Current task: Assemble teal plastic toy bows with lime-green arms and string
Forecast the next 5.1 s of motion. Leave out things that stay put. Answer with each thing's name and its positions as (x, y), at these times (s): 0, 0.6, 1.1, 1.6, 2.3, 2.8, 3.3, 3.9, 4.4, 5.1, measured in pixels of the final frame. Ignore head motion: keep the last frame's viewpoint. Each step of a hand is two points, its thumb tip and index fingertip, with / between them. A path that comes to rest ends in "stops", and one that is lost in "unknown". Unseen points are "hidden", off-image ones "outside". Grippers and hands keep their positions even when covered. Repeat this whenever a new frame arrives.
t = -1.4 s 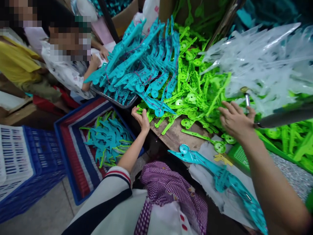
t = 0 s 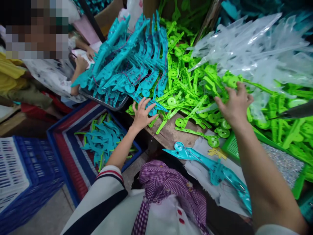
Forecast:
left hand: (157, 115)/(155, 105) (152, 116)/(151, 108) (156, 118)/(154, 106) (176, 134)/(179, 125) (185, 128)/(187, 116) (172, 75)/(175, 73) (187, 97)/(189, 92) (174, 90)/(178, 80) (178, 87)/(180, 77) (177, 48)/(165, 48)
right hand: (214, 97)/(221, 89) (182, 117)/(177, 110) (213, 125)/(203, 121) (196, 116)/(192, 111) (198, 112)/(194, 102) (201, 117)/(198, 114) (203, 117)/(200, 114) (204, 117)/(205, 117) (203, 116)/(204, 116) (195, 123)/(191, 119)

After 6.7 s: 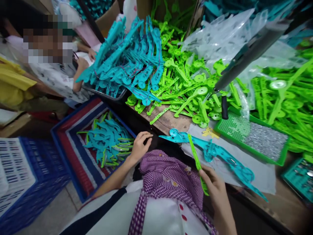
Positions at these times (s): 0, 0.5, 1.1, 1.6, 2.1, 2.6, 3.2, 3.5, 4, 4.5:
lime-green bow arm: (197, 160) (185, 128) (179, 122) (174, 121) (174, 120) (179, 119) stops
left hand: (151, 137)/(154, 135) (166, 124)/(169, 123) (174, 137)/(174, 137) (172, 150)/(171, 149) (164, 132)/(164, 135) (168, 129)/(167, 132) (168, 129)/(167, 132) (168, 129)/(167, 132) (167, 129)/(166, 132) (162, 128)/(159, 130)
right hand: (199, 169)/(197, 166) (188, 131)/(188, 133) (180, 126)/(180, 120) (169, 125)/(175, 126) (171, 122)/(178, 129) (177, 119)/(182, 126) (178, 121)/(183, 127) (178, 122)/(183, 127) (182, 124)/(184, 124) (203, 149)/(209, 141)

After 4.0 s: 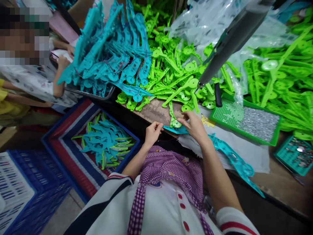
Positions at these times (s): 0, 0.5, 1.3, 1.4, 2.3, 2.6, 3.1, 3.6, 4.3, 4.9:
teal plastic bow body: (214, 142) (207, 140) (200, 136) stops
lime-green bow arm: (172, 114) (172, 114) (172, 114) (172, 114) (169, 111) (169, 111) (166, 112) stops
lime-green bow arm: hidden hidden hidden hidden hidden (307, 128) outside (285, 157) (267, 155) (265, 156)
left hand: (162, 123)/(161, 126) (156, 123)/(154, 125) (166, 131)/(163, 131) (166, 118)/(164, 116) (176, 127)/(181, 124) (182, 127)/(187, 124) (204, 135)/(210, 134) (235, 156)/(233, 153) (226, 165)/(224, 164) (235, 160)/(233, 159)
right hand: (176, 117)/(179, 117) (199, 140)/(205, 130) (205, 142)/(206, 133) (204, 142)/(206, 133) (300, 129)/(309, 135) (302, 122)/(312, 132) outside (251, 166)/(251, 159) (240, 163)/(235, 156) (241, 168)/(238, 164)

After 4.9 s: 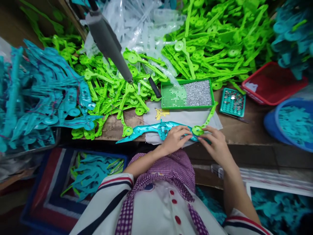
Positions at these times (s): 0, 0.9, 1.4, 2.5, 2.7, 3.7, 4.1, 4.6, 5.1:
lime-green bow arm: (124, 124) (124, 124) (124, 124) (124, 124) (124, 124) (115, 137) (103, 136) stops
thin dark red string: hidden hidden (179, 118) (151, 124) (166, 133) (152, 137) (158, 131) (142, 115) (147, 120)
left hand: (192, 137)/(192, 135) (144, 131)/(147, 125) (116, 108)/(118, 107) (125, 127)/(127, 123) (140, 146)/(146, 142) (134, 139)/(132, 131) (126, 110)/(125, 104) (110, 89)/(113, 82) (116, 110)/(116, 102)
right hand: (199, 139)/(199, 137) (176, 110)/(175, 95) (163, 129)/(162, 122) (171, 133)/(163, 123) (145, 148)/(138, 132) (135, 142)/(142, 143) (141, 135)/(145, 136) (122, 120)/(127, 121) (134, 127)/(140, 128)

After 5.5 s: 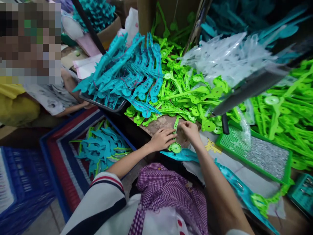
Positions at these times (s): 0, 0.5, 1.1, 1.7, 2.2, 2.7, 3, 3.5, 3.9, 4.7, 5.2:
lime-green bow arm: (175, 136) (172, 131) (171, 132) (172, 132) (171, 131) (171, 135) (171, 136) stops
thin dark red string: (180, 126) (178, 123) (178, 124) (177, 125) (177, 130) (176, 129) (178, 128) (176, 134) stops
left hand: (174, 140)/(177, 135) (175, 141)/(177, 136) (175, 141)/(177, 136) (175, 141)/(177, 136) (174, 140)/(177, 135) (176, 125)/(178, 125) (176, 125)/(177, 125) (174, 128)/(178, 126) (171, 127)/(178, 127) (172, 128)/(177, 126) (172, 127)/(178, 123)
right hand: (179, 123)/(180, 126) (178, 123)/(179, 127) (177, 124)/(179, 126) (172, 123)/(179, 127) (179, 129)/(180, 131) (177, 131)/(177, 129) (178, 130)/(179, 127) (175, 135)/(173, 133) (175, 133)/(173, 131) (175, 133)/(174, 133) (174, 133)/(175, 134)

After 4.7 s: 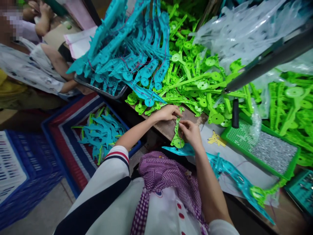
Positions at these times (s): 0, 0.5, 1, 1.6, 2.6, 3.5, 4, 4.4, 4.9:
right hand: (180, 124)/(179, 124) (179, 124)/(180, 125) (180, 125)/(180, 128) (179, 125)/(179, 127) (179, 125)/(178, 127) (179, 126)/(180, 128) (179, 126)/(182, 130) (178, 131)/(181, 134) (179, 131)/(182, 133)

